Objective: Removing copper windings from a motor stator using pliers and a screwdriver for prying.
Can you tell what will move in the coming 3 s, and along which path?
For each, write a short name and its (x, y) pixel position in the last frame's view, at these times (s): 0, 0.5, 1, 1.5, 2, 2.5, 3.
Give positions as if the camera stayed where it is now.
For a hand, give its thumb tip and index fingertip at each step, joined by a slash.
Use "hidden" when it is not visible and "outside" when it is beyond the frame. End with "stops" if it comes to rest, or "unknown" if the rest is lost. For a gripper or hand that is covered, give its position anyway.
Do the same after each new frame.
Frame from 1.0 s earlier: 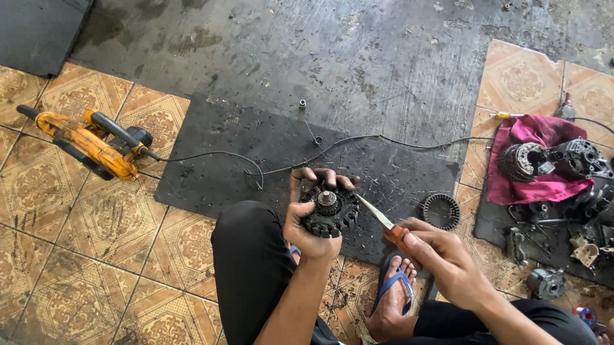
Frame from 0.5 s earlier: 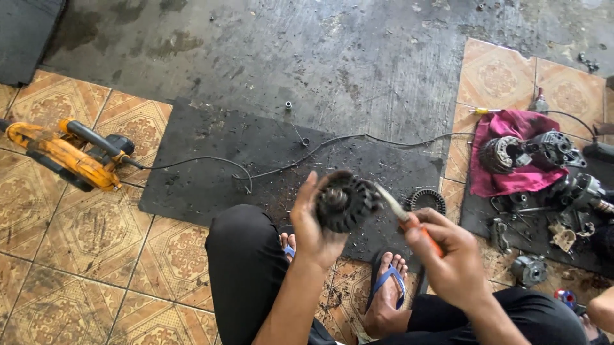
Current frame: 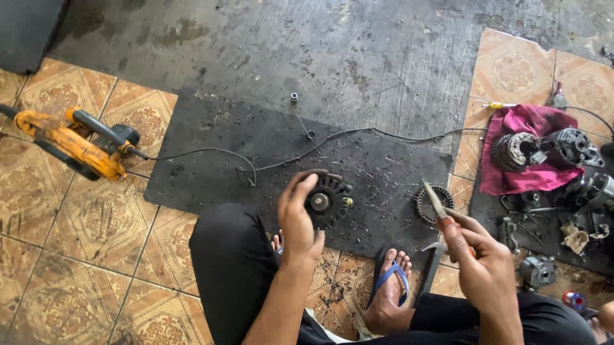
black toothed motor rotor with shaft: (324, 199) (294, 194) (332, 208) (335, 205) (339, 201) (330, 195) (290, 183)
orange-handled needle-nose pliers: (444, 219) (477, 208) (383, 235) (383, 234) (406, 247) (475, 224) (434, 262)
left hand: (313, 178)/(316, 173) (275, 182)/(279, 175) (319, 186)/(330, 183) (322, 180)/(332, 176) (326, 179)/(342, 173) (314, 172)/(326, 170) (274, 175)/(275, 171)
right hand: (450, 225)/(441, 249) (494, 220)/(475, 212) (388, 246)/(378, 257) (395, 243)/(373, 246) (424, 256)/(406, 261) (490, 239)/(459, 241) (450, 281)/(429, 285)

